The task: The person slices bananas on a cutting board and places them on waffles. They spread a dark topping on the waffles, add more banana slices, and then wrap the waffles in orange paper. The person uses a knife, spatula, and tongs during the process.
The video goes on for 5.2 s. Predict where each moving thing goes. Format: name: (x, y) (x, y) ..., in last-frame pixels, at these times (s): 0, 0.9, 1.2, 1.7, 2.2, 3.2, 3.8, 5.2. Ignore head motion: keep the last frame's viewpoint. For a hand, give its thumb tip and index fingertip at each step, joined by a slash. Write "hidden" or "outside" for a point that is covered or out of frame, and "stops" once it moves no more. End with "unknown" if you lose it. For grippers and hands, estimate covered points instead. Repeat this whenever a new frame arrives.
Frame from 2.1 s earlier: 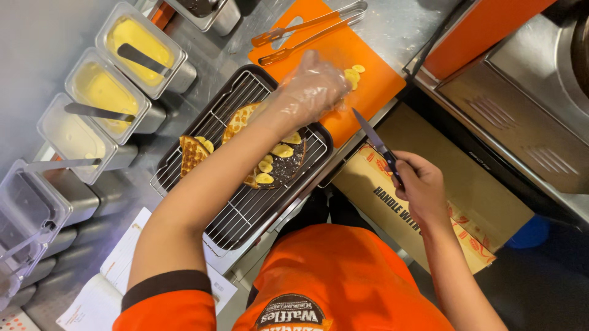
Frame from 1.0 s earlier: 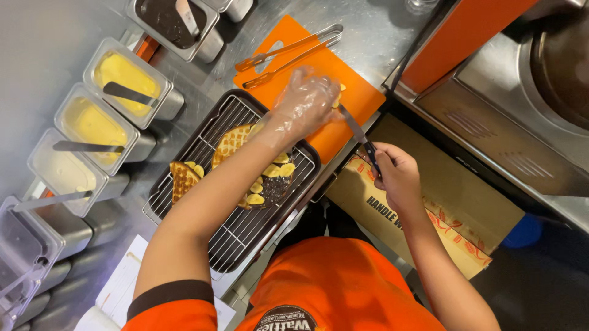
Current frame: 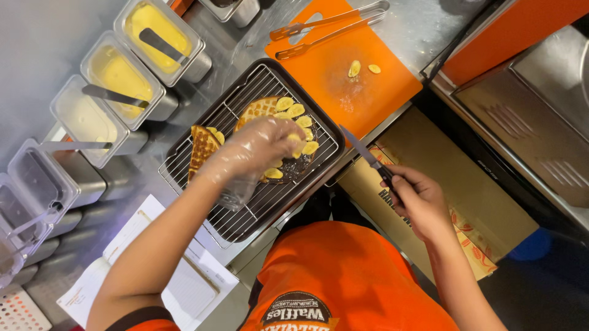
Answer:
black-handled knife: (373, 162) (343, 189) (338, 181) (344, 183) (336, 183) (384, 126) (387, 123) (340, 192)
small bunch of banana slices: (296, 140) (298, 151) (295, 152) (296, 158) (291, 165) (291, 160) stops
oval banana slice: (354, 69) (354, 69) (354, 69) (354, 69) (354, 69) (354, 69) (339, 64) (280, 149)
left hand: (298, 146)/(301, 139) (292, 152)/(280, 158) (289, 147)/(286, 148) (281, 157)/(294, 157) (280, 162)/(294, 164) (324, 77)/(330, 70) (346, 58)/(340, 62) (284, 146)/(277, 145)
right hand: (395, 178)/(383, 169) (363, 203)/(352, 193) (352, 194)/(345, 182) (362, 198)/(355, 186) (354, 197)/(347, 185) (396, 135)/(387, 124) (404, 136)/(395, 125) (358, 207)/(350, 192)

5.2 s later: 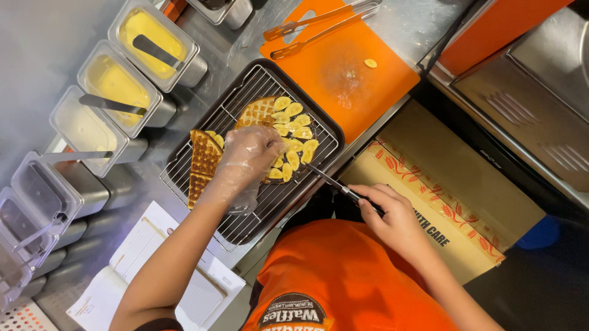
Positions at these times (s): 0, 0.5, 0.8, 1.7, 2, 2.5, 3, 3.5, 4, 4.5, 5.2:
black-handled knife: (343, 188) (397, 140) (393, 107) (358, 141) (354, 143) (351, 145) (351, 146) (376, 119) (343, 70) (347, 80) (347, 80)
golden waffle with banana and chocolate: (276, 139) (276, 139) (276, 139) (276, 139) (276, 139) (276, 136) (282, 129) (286, 131) (291, 127) (284, 139) (284, 139)
small banana slice: (370, 63) (370, 63) (348, 78) (295, 112) (291, 115) (291, 115) hidden hidden hidden hidden hidden
left hand: (284, 145)/(278, 145) (299, 106)/(296, 106) (372, 69)/(380, 63) (295, 118)/(295, 113) (262, 107)/(257, 112) (263, 136)/(234, 125) (297, 152)/(282, 117) (309, 157)/(299, 123) (309, 138)/(304, 104) (275, 182)/(321, 171) (250, 298)/(294, 283)
right hand: (362, 203)/(353, 188) (411, 154)/(401, 144) (406, 116)/(395, 105) (377, 151)/(365, 140) (370, 153)/(361, 141) (368, 156)/(358, 145) (368, 154)/(357, 143) (376, 121)/(371, 104) (358, 82)/(348, 69) (360, 179)/(350, 158) (335, 267)/(338, 267)

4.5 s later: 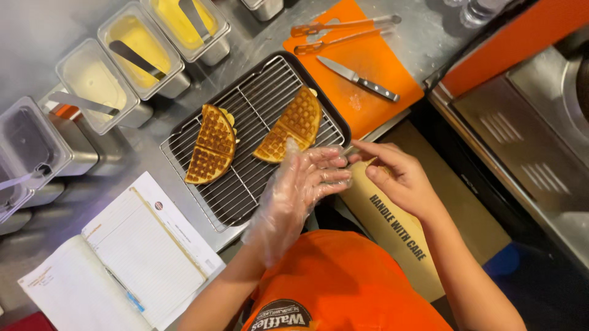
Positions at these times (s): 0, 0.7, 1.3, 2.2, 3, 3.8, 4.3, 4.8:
left hand: (295, 150)/(335, 152) (249, 265)/(293, 259) (285, 256)/(318, 243) (353, 197)/(353, 181) (353, 176)/(345, 160) (125, 244)/(126, 233) outside outside
right hand: (367, 167)/(359, 147) (332, 252)/(335, 251) (347, 238)/(346, 237) (343, 179)/(342, 175) (355, 164)/(343, 148) (314, 160)/(304, 145) unknown

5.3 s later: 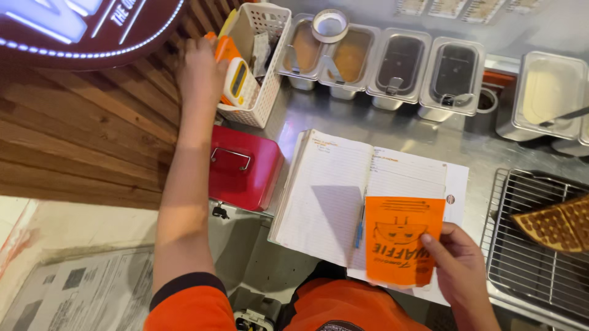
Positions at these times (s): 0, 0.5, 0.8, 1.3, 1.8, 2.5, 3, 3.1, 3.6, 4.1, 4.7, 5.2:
orange paper waffle sleeve: (402, 240) (433, 247) (443, 250) (444, 213) (502, 239) outside outside outside outside outside outside outside
left hand: (229, 52)/(212, 34) (228, 49)/(219, 40) (227, 52)/(226, 51) (397, 182)/(404, 176) (486, 231)/(485, 204) outside outside outside outside outside outside outside
right hand: (430, 239)/(427, 229) (460, 250)/(460, 243) (467, 251)/(465, 246) (460, 206)/(460, 198) (545, 248)/(543, 231) outside outside outside outside outside outside outside

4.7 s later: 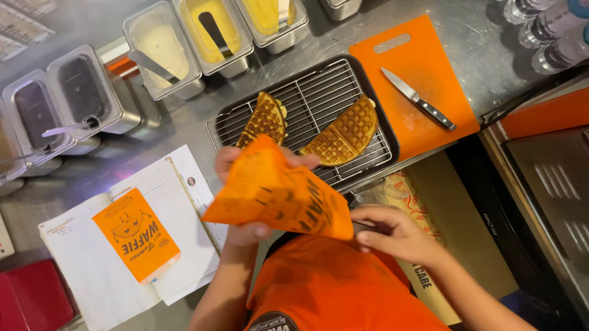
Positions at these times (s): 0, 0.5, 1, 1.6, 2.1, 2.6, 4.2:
metal tongs: (361, 228) (412, 153) (380, 150) (362, 169) (344, 201) (361, 220) (333, 152)
golden waffle with banana and chocolate: (343, 134) (343, 134) (341, 137) (341, 132) (348, 145) (362, 174) hidden
orange paper waffle sleeve: (279, 193) (221, 170) (222, 169) (244, 147) (277, 163) (290, 190) (75, 60)
left hand: (263, 229)/(231, 143) (188, 177)/(165, 135) (184, 178)/(162, 154) (204, 164)/(214, 128) (269, 172)/(255, 152) (239, 176)/(248, 151) (110, 61)/(106, 34)
right hand: (365, 238)/(350, 223) (441, 161)/(433, 161) (413, 159)/(411, 165) (400, 182)/(390, 180) (373, 214)/(367, 203) (389, 226)/(382, 217) (382, 171)/(372, 162)

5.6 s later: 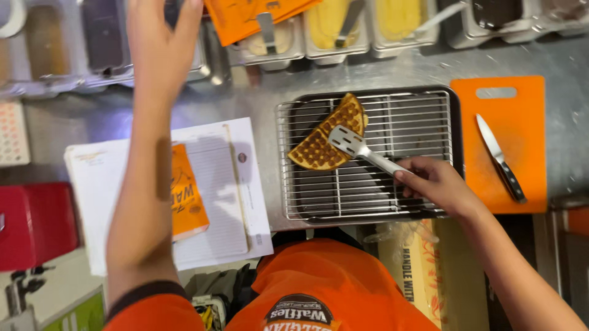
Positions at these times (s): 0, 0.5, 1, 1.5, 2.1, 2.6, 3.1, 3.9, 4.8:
metal tongs: (375, 159) (387, 163) (408, 184) (410, 209) (388, 210) (374, 208) (373, 214) (385, 236) (420, 212)
darker folded waffle: (332, 136) (332, 143) (376, 158) (407, 176) (386, 183) (390, 177) (396, 180) (394, 217) (366, 222)
orange paper waffle sleeve: (186, 193) (186, 191) (273, 177) (287, 149) (291, 147) (307, 174) (314, 178) (307, 205) (334, 200)
left hand: outside (218, 190)/(187, 183) (267, 141)/(258, 121) (321, 179)/(308, 160) (310, 159)/(309, 160) (355, 174)/(350, 174) (333, 150)/(330, 145) (334, 201)/(348, 178) (326, 219)/(343, 182)
right hand: (401, 176)/(396, 172) (406, 182)/(398, 178) (422, 209)/(416, 201) (418, 234)/(412, 227) (399, 238)/(397, 228) (381, 235)/(380, 226) (380, 239)/(376, 231) (402, 259)/(395, 247) (442, 237)/(436, 206)

